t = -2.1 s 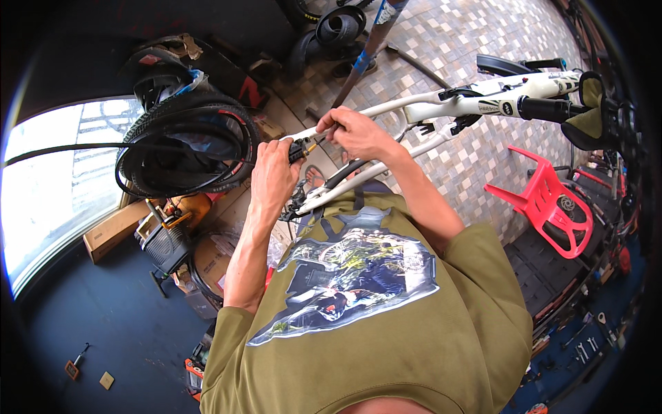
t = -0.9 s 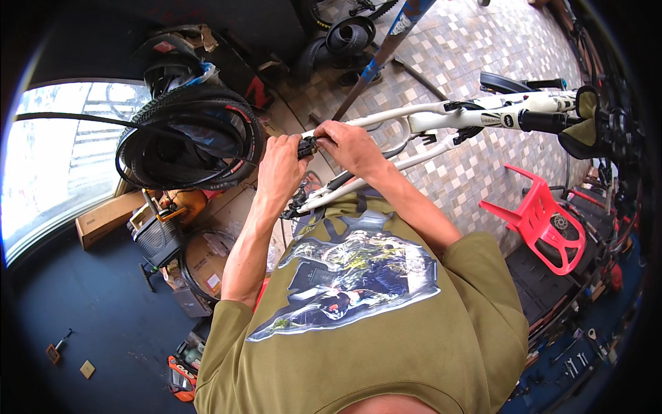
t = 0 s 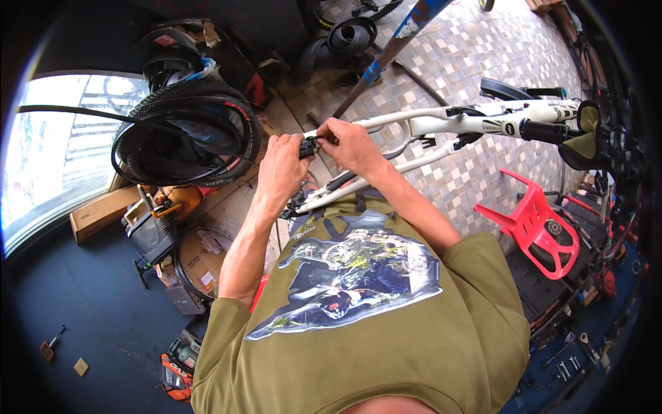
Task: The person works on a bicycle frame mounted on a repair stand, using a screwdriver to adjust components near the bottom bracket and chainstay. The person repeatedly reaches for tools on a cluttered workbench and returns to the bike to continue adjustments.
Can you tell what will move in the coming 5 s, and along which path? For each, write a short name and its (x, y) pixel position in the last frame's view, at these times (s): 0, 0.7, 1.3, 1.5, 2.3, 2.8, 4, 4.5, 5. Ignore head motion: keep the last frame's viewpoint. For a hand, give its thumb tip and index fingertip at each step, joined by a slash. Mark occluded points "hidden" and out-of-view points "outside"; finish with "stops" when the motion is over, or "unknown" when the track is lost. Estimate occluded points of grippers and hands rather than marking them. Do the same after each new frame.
right hand: (320, 145)/(325, 136) (326, 145)/(326, 135) (322, 144)/(323, 136) (320, 144)/(324, 136) (322, 144)/(323, 136) (322, 145)/(322, 134) (388, 278)/(390, 276) (388, 344)/(377, 341) (397, 383)/(408, 389)

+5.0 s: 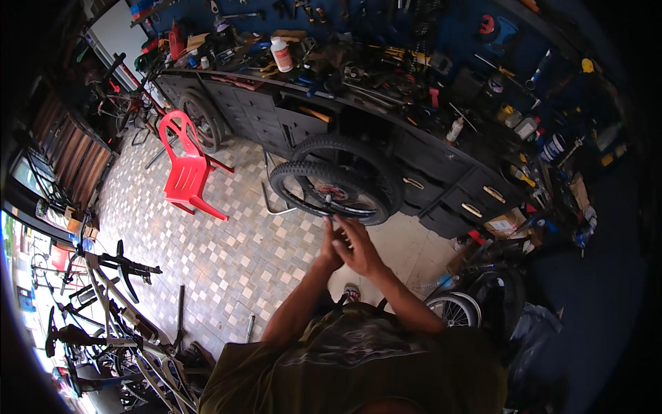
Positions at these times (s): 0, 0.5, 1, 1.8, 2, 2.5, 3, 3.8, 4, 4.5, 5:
clear plastic packet: hidden hidden (552, 182) (552, 182) (552, 182) (552, 182) (552, 182) (555, 178) (570, 175) (570, 167) (551, 176)
left hand: (323, 217)/(353, 220) (328, 149)/(378, 160) (394, 163)/(394, 154) (431, 170)/(434, 160) (439, 165)/(446, 153) (476, 183)/(475, 184) (502, 205)/(500, 203) (497, 203)/(494, 201) (493, 206)/(490, 204) (491, 208)/(488, 205) (490, 212)/(486, 208)
right hand: (344, 243)/(343, 217) (364, 171)/(369, 163) (492, 187)/(458, 169) (484, 142)/(476, 138) (496, 153)/(492, 148) (526, 179)/(524, 175) (536, 189)/(536, 188) (552, 189)/(554, 185) (570, 182)/(574, 180) (565, 176)/(568, 171) (541, 194)/(548, 187)

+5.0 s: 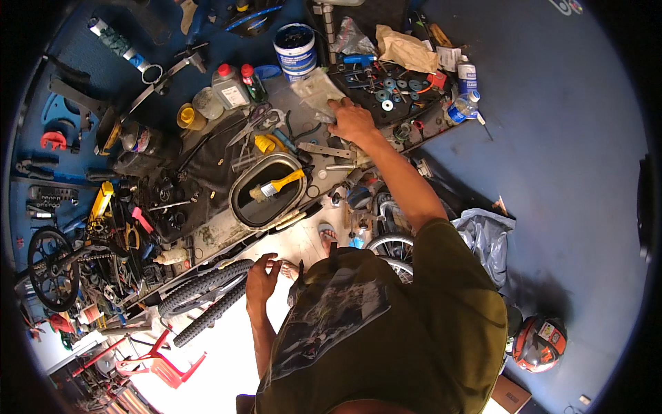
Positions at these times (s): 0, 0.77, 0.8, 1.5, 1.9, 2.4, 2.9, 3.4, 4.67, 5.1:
clear plastic packet: (319, 92) (434, 22) (433, 21) (271, 134) hidden hidden hidden hidden hidden hidden
left hand: (279, 262)/(274, 255) (280, 259)/(275, 252) (280, 258)/(275, 251) (272, 285)/(266, 280) (249, 362)/(244, 358) (238, 400)/(237, 398) (192, 406)/(191, 405) (152, 390)/(150, 387) (113, 357)/(113, 356) (116, 358)/(117, 358)
right hand: (329, 128)/(332, 102) (420, 39)/(436, 20) (416, 41)/(431, 22) (290, 139)/(294, 102) (212, 367)/(195, 359) (202, 399)/(197, 394) (154, 397)/(152, 393) (125, 379)/(123, 375) (76, 321)/(77, 321) (81, 314)/(82, 315)

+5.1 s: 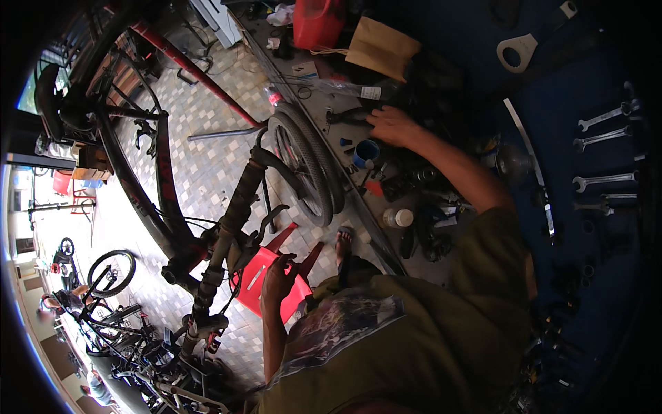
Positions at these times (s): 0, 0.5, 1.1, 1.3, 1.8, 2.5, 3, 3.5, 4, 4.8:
L-shaped hex key: hidden hidden (315, 190) (173, 354) outside outside outside outside outside outside
left hand: (298, 266)/(293, 255) (291, 276)/(286, 267) (277, 339)/(276, 329) (256, 377)/(252, 363) outside outside outside outside outside outside
right hand: (383, 134)/(378, 132) (406, 99)/(407, 94) (403, 217)/(414, 190) (245, 384)/(231, 372) (231, 400)/(228, 401) outside outside outside outside outside

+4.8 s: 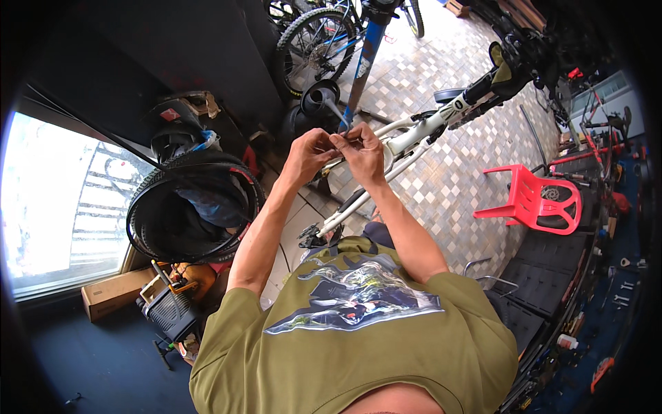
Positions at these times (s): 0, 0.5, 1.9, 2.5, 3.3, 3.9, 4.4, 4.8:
L-shaped hex key: (340, 117) (330, 132) (340, 128) (340, 125) (337, 140) (354, 138) (336, 140) (336, 141)
left hand: (337, 150)/(330, 145) (331, 153)/(334, 142) (334, 154)/(337, 149) (334, 153)/(334, 147) (323, 177)/(315, 163) (323, 176)/(315, 162) stops
right hand: (333, 136)/(341, 137) (331, 136)/(327, 132) (328, 129)/(329, 112) (350, 120)/(347, 111) (335, 120)/(334, 100) (335, 110)/(329, 115) (342, 128)/(330, 121) (348, 102)/(344, 128)

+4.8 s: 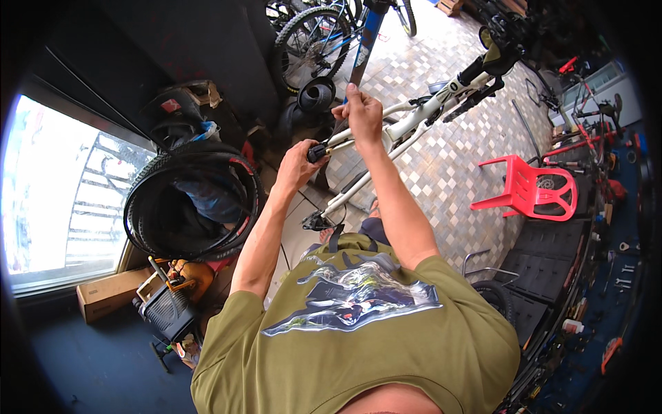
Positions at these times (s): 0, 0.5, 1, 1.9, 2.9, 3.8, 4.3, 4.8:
L-shaped hex key: (339, 119) (329, 123) (319, 120) (306, 126) (278, 139) (380, 159) (490, 336) (476, 400)
left hand: (327, 161)/(318, 141) (295, 140)/(300, 126) (314, 145)/(315, 138) (310, 147)/(310, 141) (299, 151)/(303, 144) (358, 168)/(358, 162) (481, 336)/(484, 334) (477, 392)/(483, 391)
right hand: (351, 83)/(347, 107) (345, 84)/(347, 113) (319, 97)/(322, 122) (302, 127)/(291, 120) (292, 143)/(280, 128) (397, 217)/(378, 193) (475, 341)/(476, 328) (478, 395)/(476, 392)

